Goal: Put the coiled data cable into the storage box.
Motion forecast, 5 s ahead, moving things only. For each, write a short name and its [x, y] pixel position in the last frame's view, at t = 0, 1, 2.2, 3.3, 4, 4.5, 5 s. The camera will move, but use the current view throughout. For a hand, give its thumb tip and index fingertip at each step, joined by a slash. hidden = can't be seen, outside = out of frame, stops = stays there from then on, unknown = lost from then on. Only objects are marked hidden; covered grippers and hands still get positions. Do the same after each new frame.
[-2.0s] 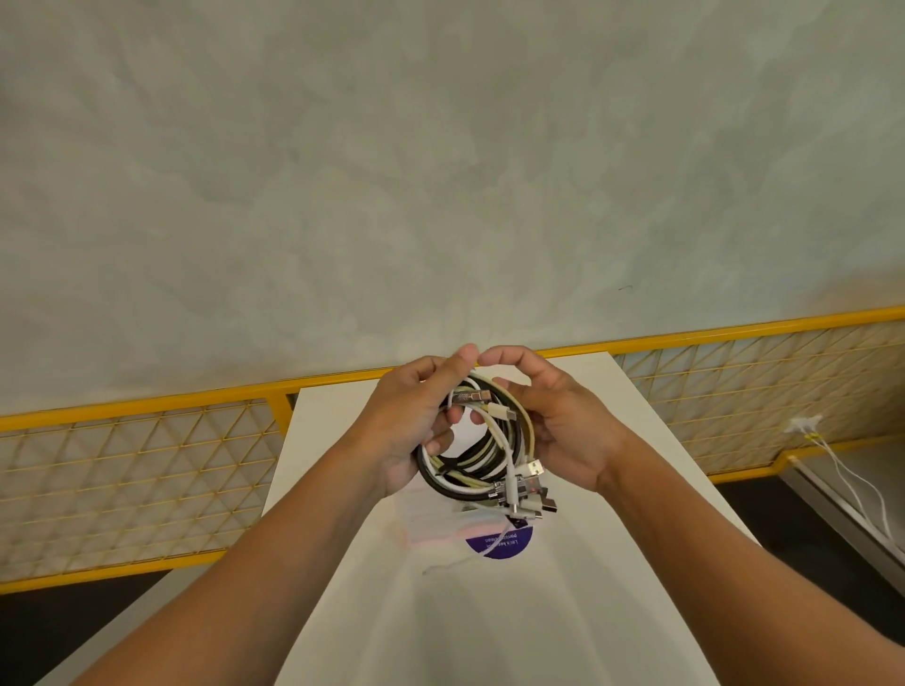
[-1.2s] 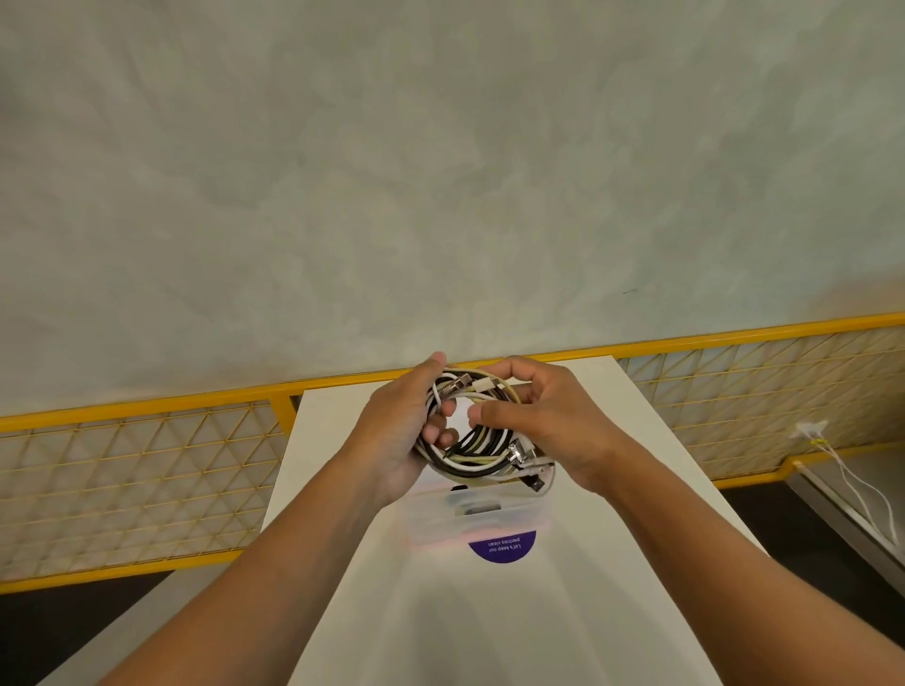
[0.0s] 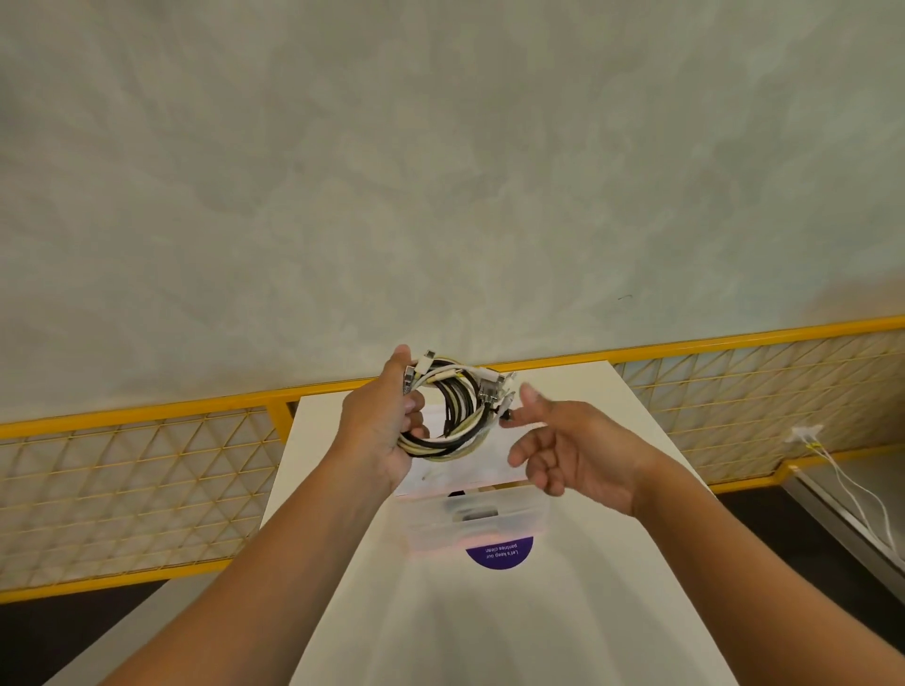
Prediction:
coiled bundle of black and white data cables: [445, 407] [470, 414] [471, 405] [473, 401] [485, 437] [468, 429] [479, 432]
left hand: [410, 346]/[418, 371] [441, 357]/[459, 366] [434, 352]/[460, 367] [428, 354]/[457, 355] [478, 368]/[506, 377] [441, 323]/[436, 389] [489, 405]/[473, 389]
right hand: [516, 387]/[504, 432] [460, 412]/[484, 350] [462, 405]/[481, 380] [473, 409]/[487, 349] [516, 359]/[479, 367] [511, 409]/[490, 407] [508, 447]/[476, 429]

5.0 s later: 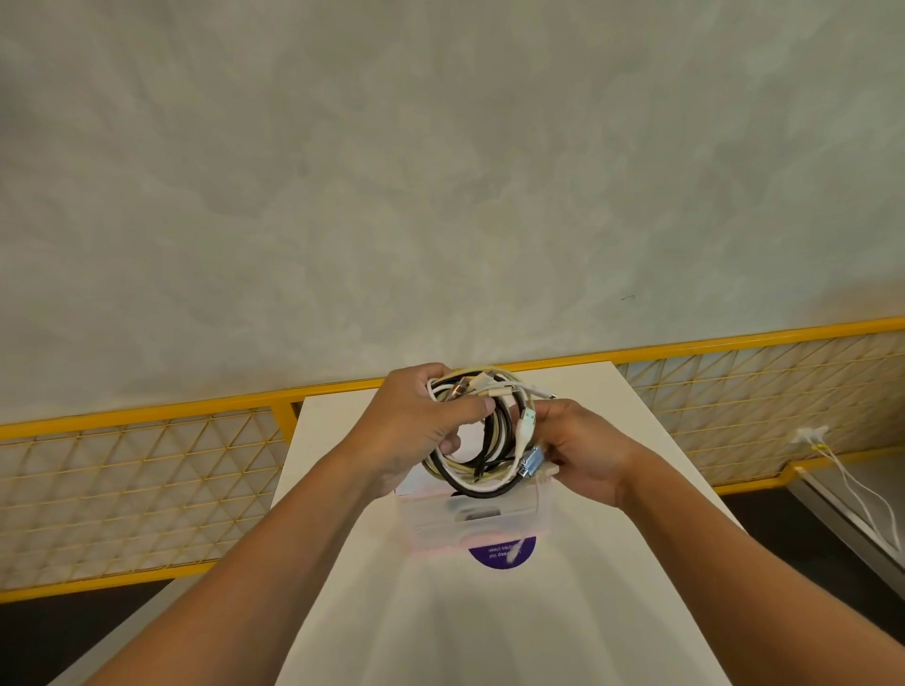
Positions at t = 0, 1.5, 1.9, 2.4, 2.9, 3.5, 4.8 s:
coiled bundle of black and white data cables: [481, 431] [463, 437] [440, 454] [446, 445] [444, 374] [456, 383] [471, 438]
left hand: [491, 404]/[475, 388] [481, 370]/[477, 380] [470, 398]/[463, 399] [447, 366]/[424, 394] [400, 322]/[405, 351] [421, 333]/[438, 353] [477, 438]/[462, 402]
right hand: [510, 446]/[478, 429] [480, 381]/[482, 412] [513, 346]/[520, 365] [520, 379]/[510, 398] [500, 426]/[483, 422] [457, 390]/[450, 382] [484, 439]/[480, 442]

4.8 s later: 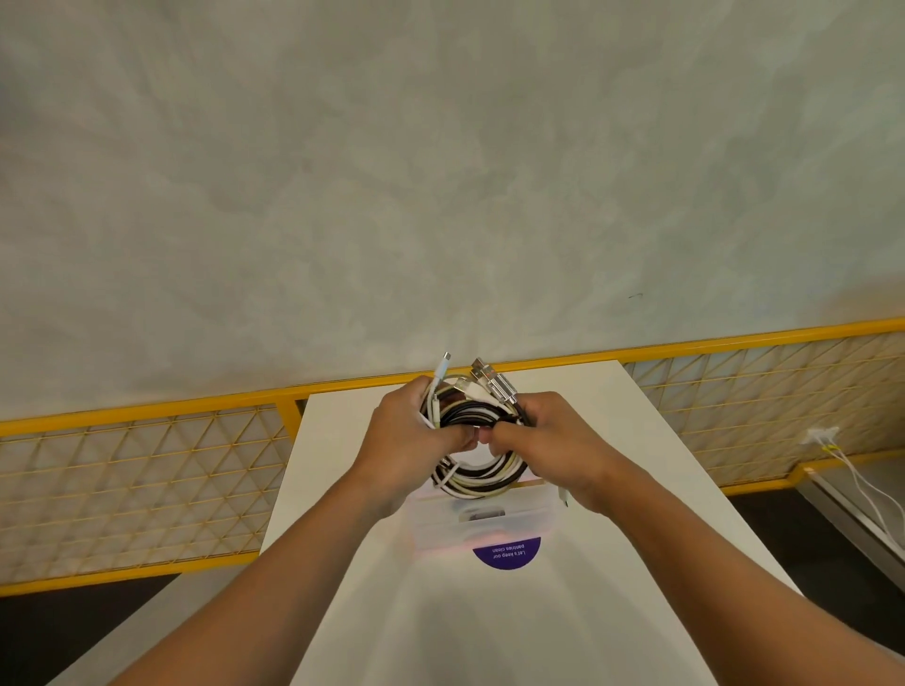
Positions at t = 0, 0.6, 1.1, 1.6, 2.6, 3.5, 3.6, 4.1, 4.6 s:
coiled bundle of black and white data cables: [475, 438] [471, 439] [471, 441] [466, 442] [459, 426] [437, 450] [421, 451] [440, 404] [452, 407]
left hand: [481, 439]/[466, 402] [467, 435]/[460, 406] [470, 426]/[458, 411] [468, 422]/[459, 405] [453, 390]/[444, 389] [456, 407]/[453, 411] [443, 409]/[440, 416] [441, 361]/[434, 365] [444, 365]/[435, 375]
right hand: [488, 440]/[484, 443] [481, 433]/[484, 441] [477, 431]/[498, 399] [469, 435]/[472, 431] [480, 395]/[472, 392] [477, 403]/[486, 391] [478, 418]/[492, 414] [451, 419]/[442, 476] [484, 410]/[471, 417]

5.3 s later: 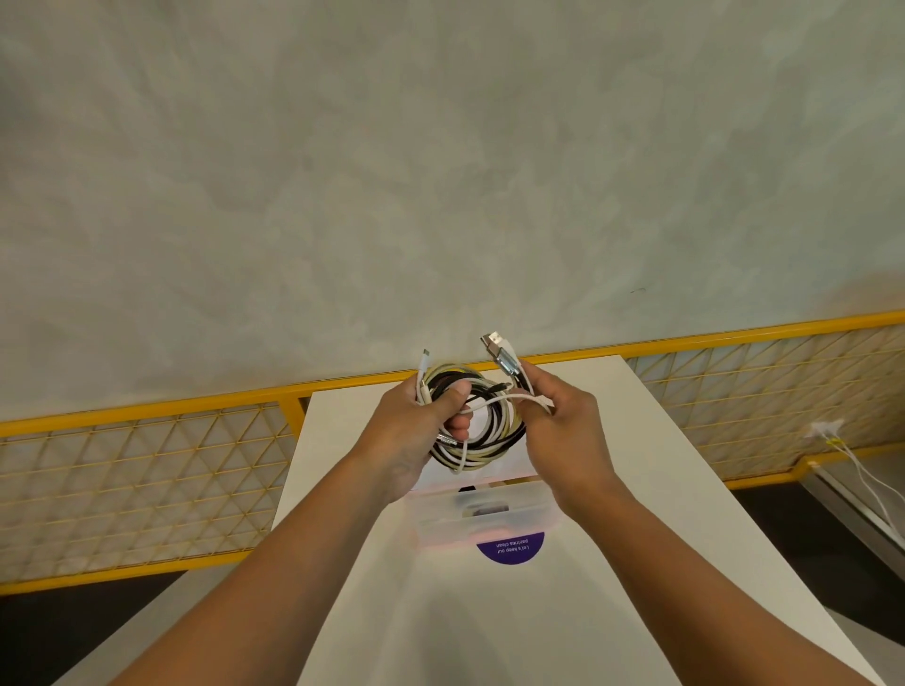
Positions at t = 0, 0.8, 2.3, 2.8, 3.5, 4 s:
coiled bundle of black and white data cables: [471, 416] [469, 455] [463, 481] [470, 485] [470, 490] [478, 503]
left hand: [465, 384]/[465, 390] [481, 392]/[488, 430] [480, 411]/[472, 440] [473, 418]/[477, 446] [477, 424]/[479, 451] [495, 390]/[501, 454]
right hand: [519, 387]/[507, 353] [500, 424]/[467, 400] [510, 414]/[502, 410] [511, 448]/[504, 461] [498, 437]/[506, 412] [481, 440]/[465, 438]

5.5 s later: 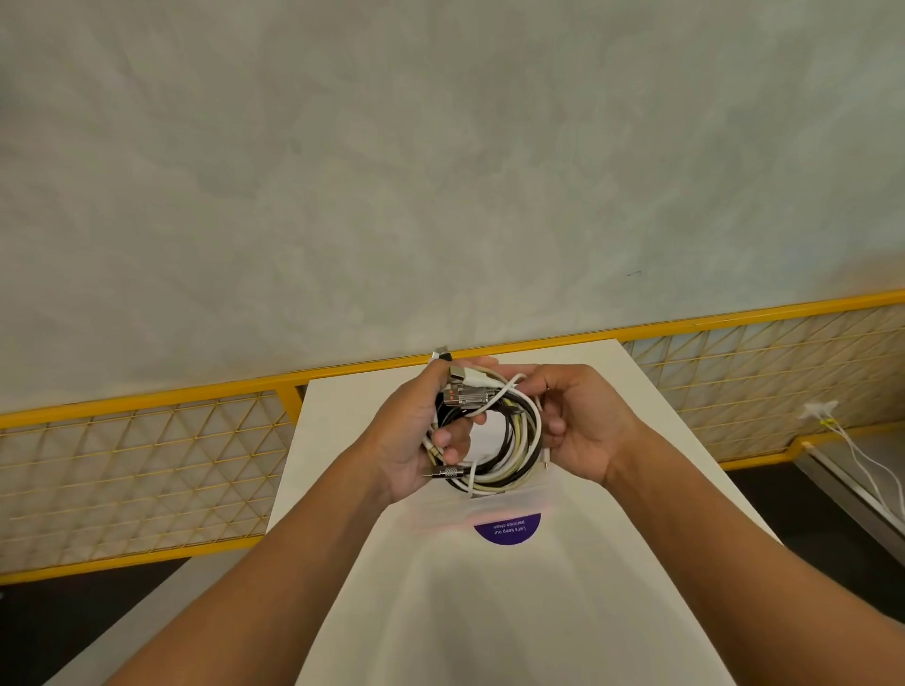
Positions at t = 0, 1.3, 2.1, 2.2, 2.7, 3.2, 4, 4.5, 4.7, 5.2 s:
coiled bundle of black and white data cables: [482, 433] [470, 402] [496, 440] [497, 443] [499, 464] [493, 475] [474, 471] [469, 465] [461, 457] [469, 463]
left hand: [467, 365]/[503, 374] [468, 347]/[468, 361] [478, 408]/[475, 388] [478, 412]/[478, 400] [455, 440]/[464, 426] [489, 464]/[491, 444] [471, 474]/[476, 461] [470, 466]/[476, 452] [469, 450]/[461, 445] [486, 458]/[481, 447]
right hand: [515, 398]/[474, 380] [470, 393]/[481, 385] [503, 427]/[500, 423] [507, 431]/[503, 429] [501, 452]/[500, 444] [490, 458]/[487, 446] [483, 448]/[460, 417] [470, 439]/[487, 411] [464, 462]/[465, 440] [495, 433]/[490, 448]

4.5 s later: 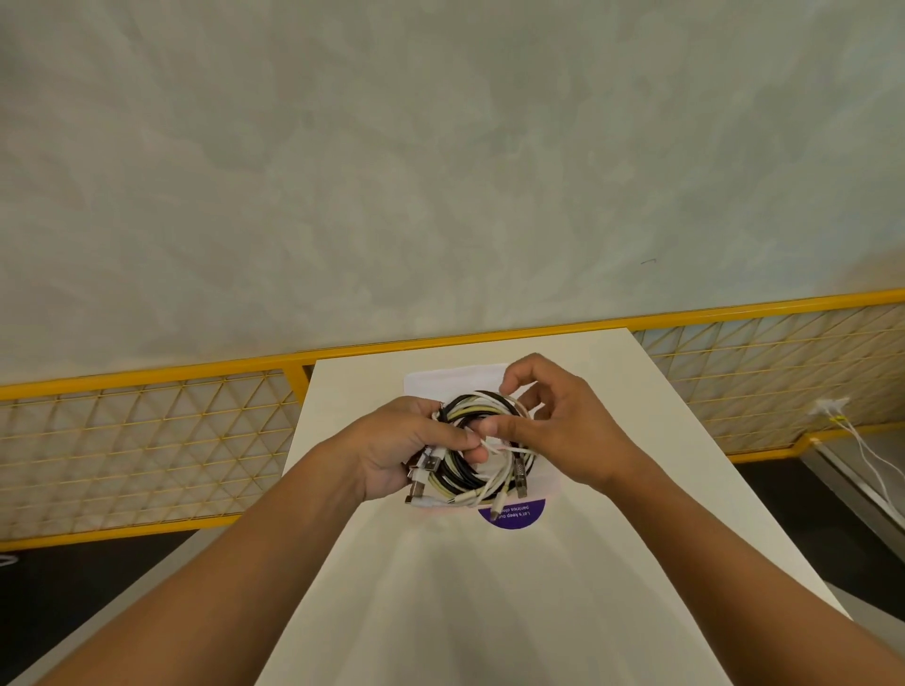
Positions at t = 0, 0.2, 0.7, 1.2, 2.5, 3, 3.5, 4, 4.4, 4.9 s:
coiled bundle of black and white data cables: [478, 448] [470, 440] [478, 446] [486, 446] [481, 422] [477, 416] [478, 422] [494, 435] [504, 438] [511, 434]
left hand: [479, 449]/[486, 435] [478, 433]/[470, 428] [495, 441]/[490, 431] [508, 419]/[497, 420] [497, 390]/[482, 381] [495, 384]/[479, 376] [498, 384]/[480, 384] [503, 420]/[483, 391] [502, 409]/[491, 397] [506, 389]/[490, 384]
right hand: [480, 421]/[498, 395] [473, 445]/[475, 424] [505, 417]/[500, 431] [532, 412]/[530, 421] [532, 394]/[533, 401] [530, 412]/[529, 400] [515, 396]/[523, 383] [511, 426]/[496, 392] [524, 442]/[497, 392] [508, 419]/[505, 406]

